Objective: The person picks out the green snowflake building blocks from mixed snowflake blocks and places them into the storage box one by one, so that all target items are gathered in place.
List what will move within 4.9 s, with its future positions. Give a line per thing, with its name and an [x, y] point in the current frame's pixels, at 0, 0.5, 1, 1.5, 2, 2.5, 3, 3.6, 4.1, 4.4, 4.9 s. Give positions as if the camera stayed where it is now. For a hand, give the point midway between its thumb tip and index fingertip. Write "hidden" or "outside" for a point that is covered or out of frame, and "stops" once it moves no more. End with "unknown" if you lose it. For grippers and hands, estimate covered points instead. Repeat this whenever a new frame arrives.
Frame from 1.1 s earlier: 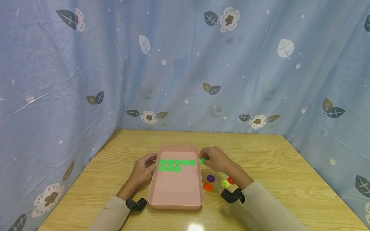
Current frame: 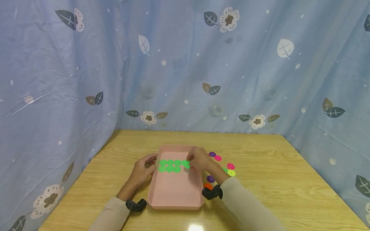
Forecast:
right hand: [190, 164] [188, 168] [190, 169] [191, 168] [186, 168] [198, 161] [210, 159] [222, 168] [224, 172] [225, 172] [222, 170]

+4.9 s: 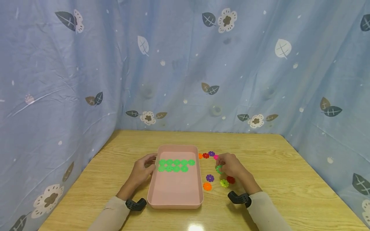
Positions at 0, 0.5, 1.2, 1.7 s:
green snowflake block: [219, 169] [212, 160] [196, 158] [191, 165]
right hand: [221, 169] [214, 160] [198, 157] [193, 164]

